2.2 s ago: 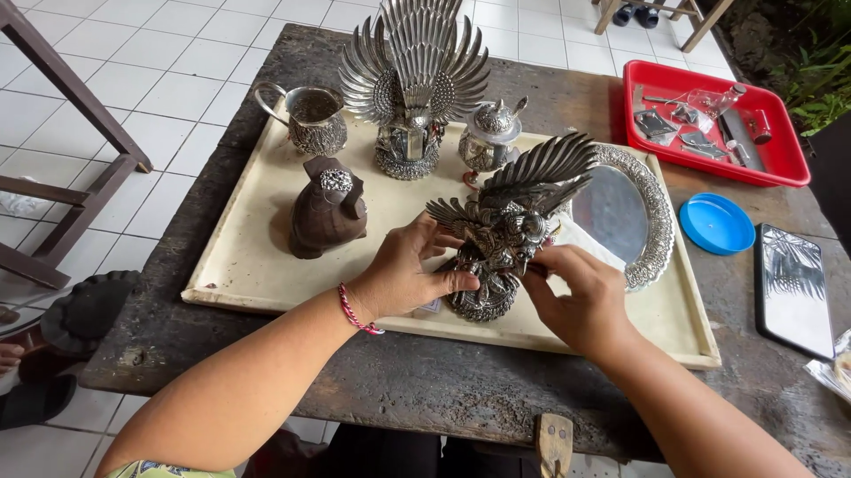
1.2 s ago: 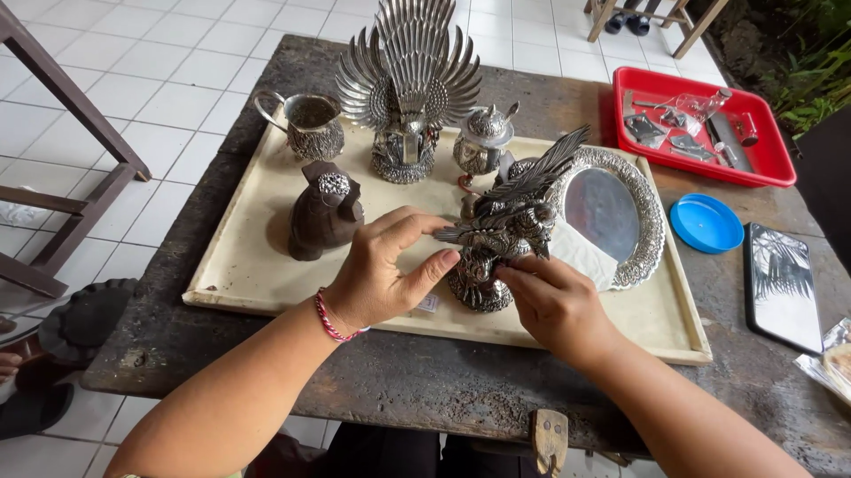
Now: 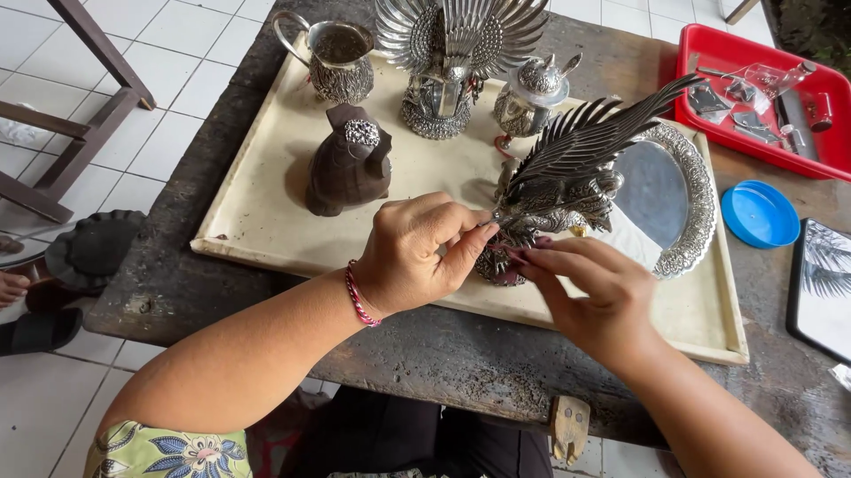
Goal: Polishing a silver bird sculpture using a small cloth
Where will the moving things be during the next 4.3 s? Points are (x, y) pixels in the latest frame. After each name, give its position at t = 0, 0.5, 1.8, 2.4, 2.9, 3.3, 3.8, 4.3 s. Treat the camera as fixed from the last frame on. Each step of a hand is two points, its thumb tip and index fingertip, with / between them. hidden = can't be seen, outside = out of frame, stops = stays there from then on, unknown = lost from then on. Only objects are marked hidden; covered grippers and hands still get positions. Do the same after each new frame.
small maroon polishing cloth: (521, 262) (489, 280) (524, 281) (511, 277) (517, 281) (513, 277) (530, 275) (534, 254)
right hand: (521, 264)/(525, 258) (503, 278)/(498, 284) (525, 283)/(530, 290) (526, 272)/(523, 279) (525, 285)/(518, 295) (525, 274)/(518, 281) (535, 269)/(529, 252) (535, 253)/(531, 251)

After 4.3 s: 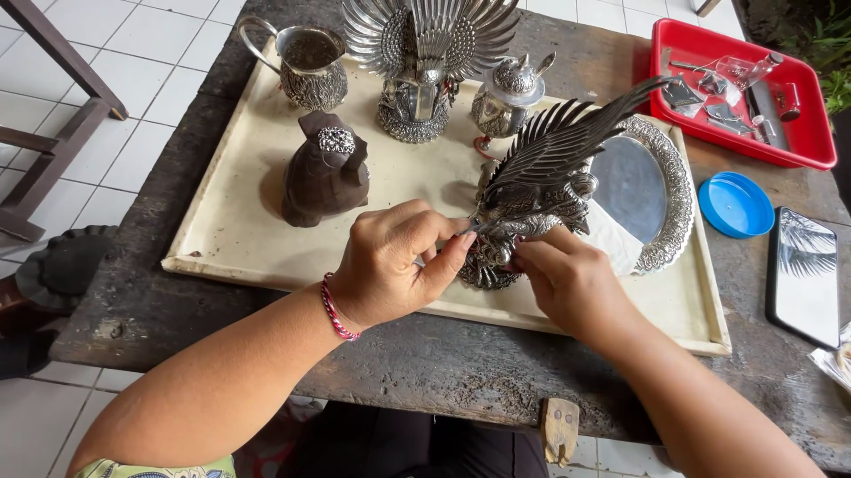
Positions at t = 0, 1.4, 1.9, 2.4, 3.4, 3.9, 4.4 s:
small maroon polishing cloth: (515, 258) (518, 267) (540, 263) (534, 259) (489, 305) (478, 270) (482, 289)
right hand: (516, 256)/(512, 255) (524, 268)/(514, 273) (542, 263)/(539, 267) (546, 256)/(537, 264) (515, 309)/(507, 312) (505, 270)/(505, 270) (501, 299)/(497, 297)

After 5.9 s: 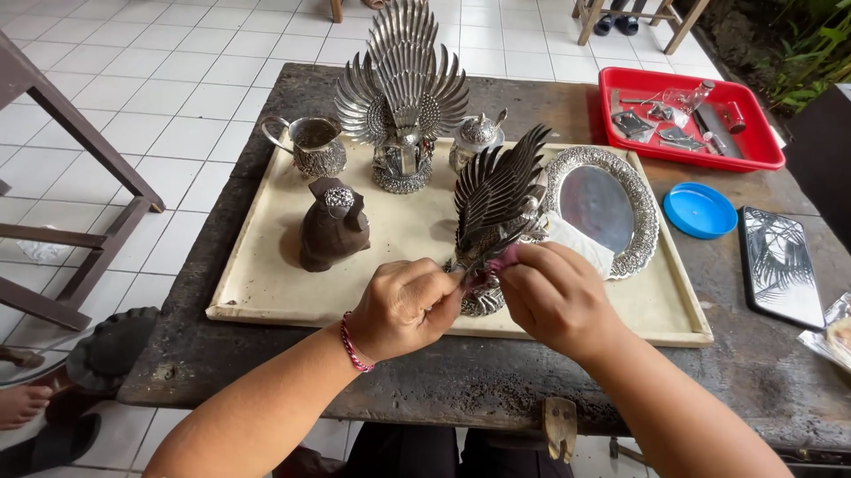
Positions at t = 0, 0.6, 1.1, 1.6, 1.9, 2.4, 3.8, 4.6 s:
small maroon polishing cloth: (503, 260) (501, 270) (520, 229) (526, 230) (586, 152) (546, 188) (544, 217) (552, 207)
left hand: (460, 282)/(445, 301) (458, 281)/(442, 299) (460, 282)/(442, 300) (458, 286)/(453, 286) (457, 285)/(449, 285) (458, 282)/(441, 304) (458, 281)/(445, 297) (480, 207)/(447, 138)
right hand: (503, 263)/(504, 277) (516, 263)/(509, 275) (522, 237)/(513, 247) (536, 209)/(526, 230) (589, 143)/(583, 154) (541, 183)/(543, 203) (545, 214)/(543, 241) (549, 209)/(543, 213)

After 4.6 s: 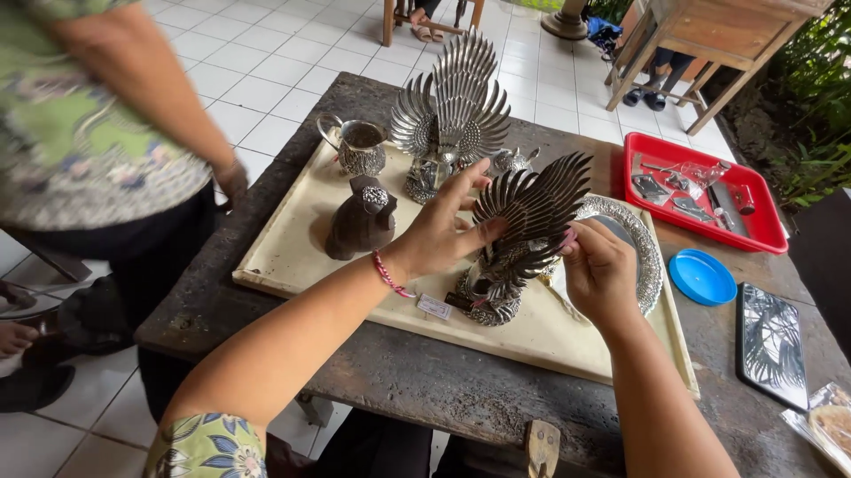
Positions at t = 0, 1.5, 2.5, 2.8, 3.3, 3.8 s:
small maroon polishing cloth: (569, 239) (537, 204) (529, 229) (514, 261) (549, 198) (522, 183)
left hand: (506, 225)/(486, 161) (481, 241)/(465, 254) stops
right hand: (566, 240)/(559, 244) (537, 208)/(537, 209) (534, 227)/(538, 232) (522, 260)/(518, 268) (551, 200)/(548, 207) (526, 184)/(527, 186)

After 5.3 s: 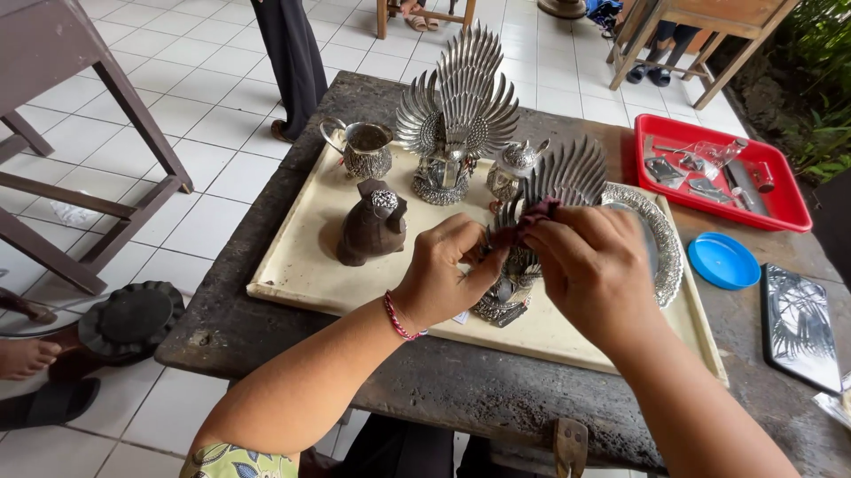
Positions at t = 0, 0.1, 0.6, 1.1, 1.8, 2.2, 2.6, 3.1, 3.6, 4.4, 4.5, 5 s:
small maroon polishing cloth: (532, 218) (534, 231) (576, 221) (564, 235) (576, 264) (566, 248) (551, 257) (600, 240) (681, 213) (603, 238) (606, 238) (508, 257)
left hand: (503, 249)/(473, 262) (506, 253)/(476, 261) (505, 251)/(478, 257) (507, 251)/(478, 258) (506, 252)/(481, 262) (501, 251)/(489, 257) (504, 251)/(478, 262) (504, 252)/(477, 262) (503, 252)/(477, 264) (511, 257)/(480, 265) (509, 260)/(491, 266) (489, 243)/(491, 274)
right hand: (530, 233)/(525, 228) (537, 245)/(530, 242) (594, 224)/(590, 228) (594, 240)/(573, 245) (582, 268)/(589, 272) (578, 249)/(576, 266) (549, 258)/(560, 261) (582, 252)/(573, 253) (695, 215)/(685, 227) (616, 243)/(623, 243) (618, 246)/(628, 246) (509, 271)/(503, 268)

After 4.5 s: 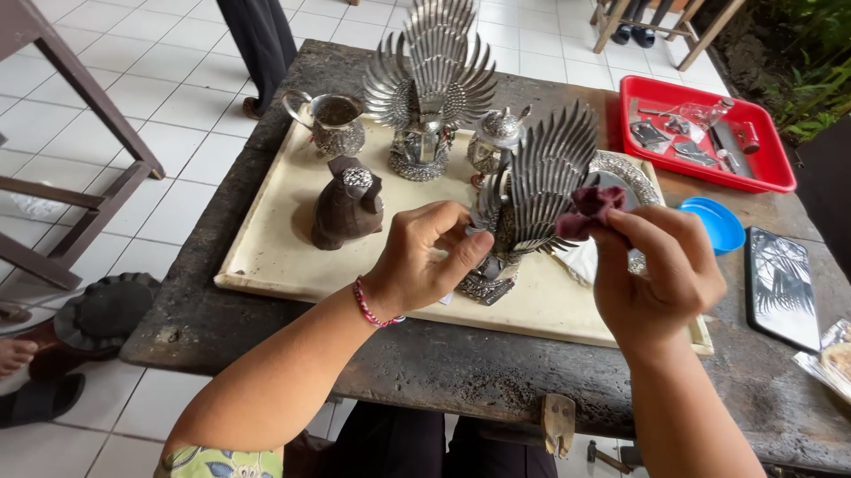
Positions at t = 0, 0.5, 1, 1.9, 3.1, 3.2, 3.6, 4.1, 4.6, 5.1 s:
small maroon polishing cloth: (589, 211) (487, 235) (482, 261) (543, 230) (548, 204) (538, 235) (540, 223) (540, 235) (577, 232) (533, 271)
left hand: (487, 239)/(469, 246) (465, 222)/(469, 254) (473, 229)/(465, 244) (483, 236)/(464, 245) (482, 237)/(454, 248) stops
right hand: (601, 219)/(612, 219) (488, 250)/(481, 248) (480, 277)/(487, 286) (543, 251)/(536, 237) (552, 221)/(541, 216) (548, 258)/(536, 247) (548, 248)/(530, 228) (552, 263)/(530, 244) (597, 250)/(579, 234) (541, 292)/(525, 286)

